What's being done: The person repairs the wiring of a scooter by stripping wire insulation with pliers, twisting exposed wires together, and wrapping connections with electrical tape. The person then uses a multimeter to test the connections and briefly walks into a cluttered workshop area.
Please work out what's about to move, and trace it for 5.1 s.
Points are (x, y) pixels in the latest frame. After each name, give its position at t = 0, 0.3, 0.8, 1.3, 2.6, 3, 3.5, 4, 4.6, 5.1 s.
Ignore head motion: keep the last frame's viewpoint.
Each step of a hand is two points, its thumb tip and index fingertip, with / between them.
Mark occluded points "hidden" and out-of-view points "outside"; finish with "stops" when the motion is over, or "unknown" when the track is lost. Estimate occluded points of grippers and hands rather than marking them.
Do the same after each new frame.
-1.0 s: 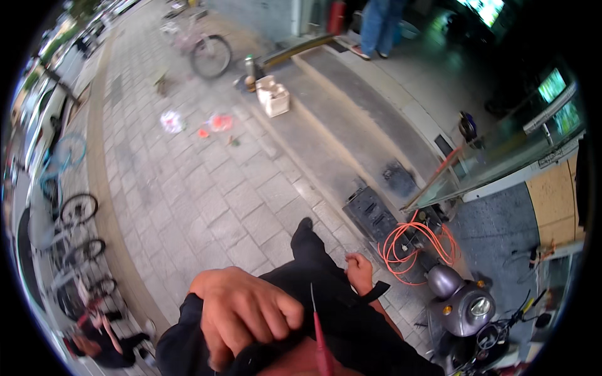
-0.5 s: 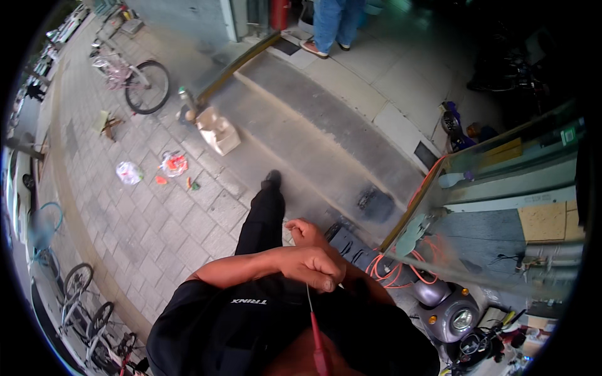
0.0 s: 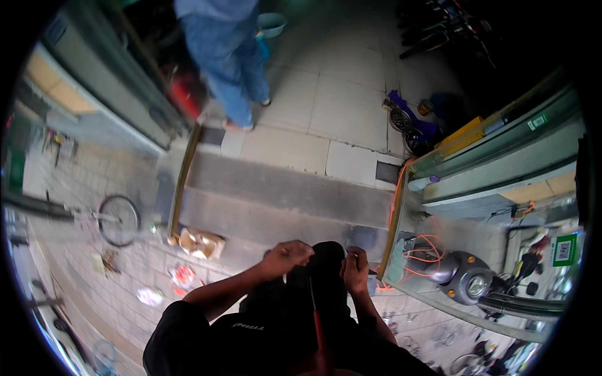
left hand: (307, 249)/(313, 254) (345, 201)/(344, 207) (331, 78)/(334, 87) (323, 12)/(321, 16) outside/(281, 2) outside outside (188, 10)/(190, 12) (142, 31)/(144, 34) (115, 37)/(118, 37)
right hand: (348, 255)/(347, 252) (334, 200)/(336, 196) (361, 126)/(361, 123) (386, 74)/(388, 76) outside outside outside outside (148, 10)/(149, 10) (107, 25)/(108, 26)

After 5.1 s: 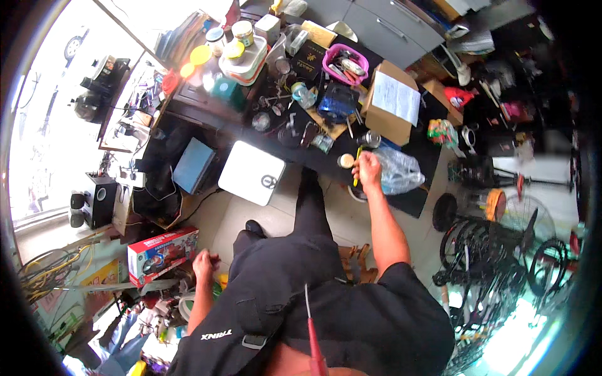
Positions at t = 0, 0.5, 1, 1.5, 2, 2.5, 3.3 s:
clear plastic bag: (397, 171) (397, 171) (397, 171) (397, 171) (397, 171) (397, 171) (396, 185)
left hand: (207, 252)/(212, 254) (251, 224)/(253, 226) (261, 220)/(261, 223) (268, 213)/(268, 215) (266, 213)/(264, 215) (263, 222)/(262, 224) (267, 207)/(266, 210)
right hand: (360, 155)/(359, 156) (367, 85)/(370, 84) (370, 94)/(370, 94) (343, 105)/(347, 102) (361, 111)/(363, 114) (383, 164)/(381, 164) (372, 175)/(384, 158)

